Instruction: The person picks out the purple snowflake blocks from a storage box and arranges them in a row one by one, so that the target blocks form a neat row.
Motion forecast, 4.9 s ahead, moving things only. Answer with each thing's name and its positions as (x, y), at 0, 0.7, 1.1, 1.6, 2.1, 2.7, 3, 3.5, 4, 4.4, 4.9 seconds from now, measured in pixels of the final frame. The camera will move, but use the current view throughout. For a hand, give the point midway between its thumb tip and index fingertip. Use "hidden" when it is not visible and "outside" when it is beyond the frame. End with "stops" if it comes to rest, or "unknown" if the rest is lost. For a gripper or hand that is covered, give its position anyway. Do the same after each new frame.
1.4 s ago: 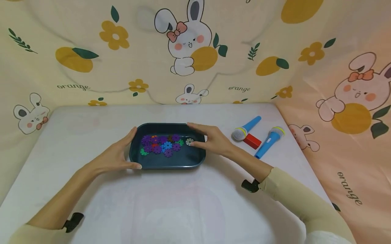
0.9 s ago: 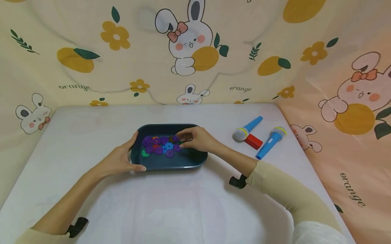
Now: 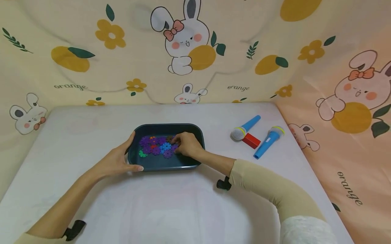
purple snowflake block: (175, 147) (171, 144) (168, 132) (172, 112) (171, 107) (169, 110) stops
right hand: (177, 148) (174, 146) (172, 131) (177, 112) (175, 107) (173, 109) (174, 110) (175, 107) (175, 124) (175, 137) (175, 142)

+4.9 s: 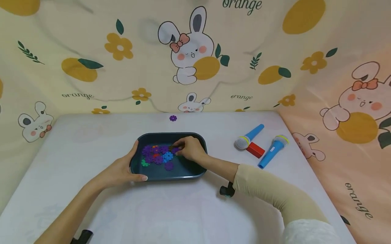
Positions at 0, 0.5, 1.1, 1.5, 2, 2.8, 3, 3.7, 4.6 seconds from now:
purple snowflake block: (175, 150) (175, 151) (170, 144) (172, 128) (180, 117) (179, 118) (179, 118) hidden (179, 118)
right hand: (179, 150) (177, 152) (174, 143) (176, 126) (183, 117) (183, 117) (183, 117) (182, 119) (172, 162)

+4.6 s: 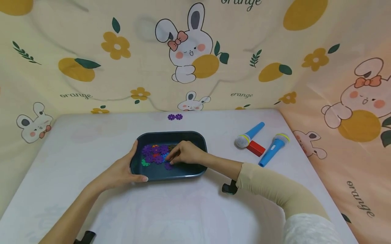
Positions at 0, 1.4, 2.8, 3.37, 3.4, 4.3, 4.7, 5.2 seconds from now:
purple snowflake block: (169, 165) (170, 166) (188, 115) stops
right hand: (172, 162) (172, 168) (191, 116) (192, 115) (191, 115) (187, 114) (180, 121) (166, 142)

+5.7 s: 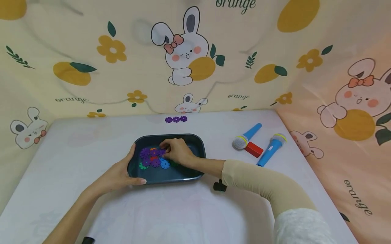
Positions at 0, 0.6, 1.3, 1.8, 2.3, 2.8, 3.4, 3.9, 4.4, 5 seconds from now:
purple snowflake block: (162, 152) (163, 155) (167, 135) (183, 117) (191, 116) stops
right hand: (165, 151) (164, 158) (170, 135) (186, 116) (195, 115) (196, 117) (194, 116) (184, 120) (169, 138) (165, 149)

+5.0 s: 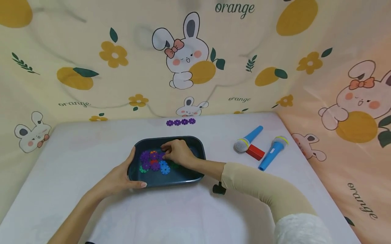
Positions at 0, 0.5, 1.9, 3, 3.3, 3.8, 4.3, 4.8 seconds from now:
purple snowflake block: (162, 156) (162, 157) (187, 123) (200, 120) stops
right hand: (166, 152) (164, 157) (190, 122) (203, 119) (203, 119) (197, 118) (181, 127) (164, 143)

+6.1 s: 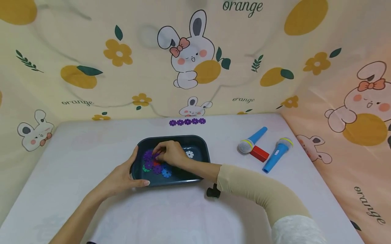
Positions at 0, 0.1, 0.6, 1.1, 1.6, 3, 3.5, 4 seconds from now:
purple snowflake block: (156, 155) (156, 154) (168, 139) (195, 120) (210, 115) (209, 120) stops
right hand: (159, 156) (159, 154) (170, 137) (196, 121) (212, 115) (209, 117) (192, 124) (172, 144)

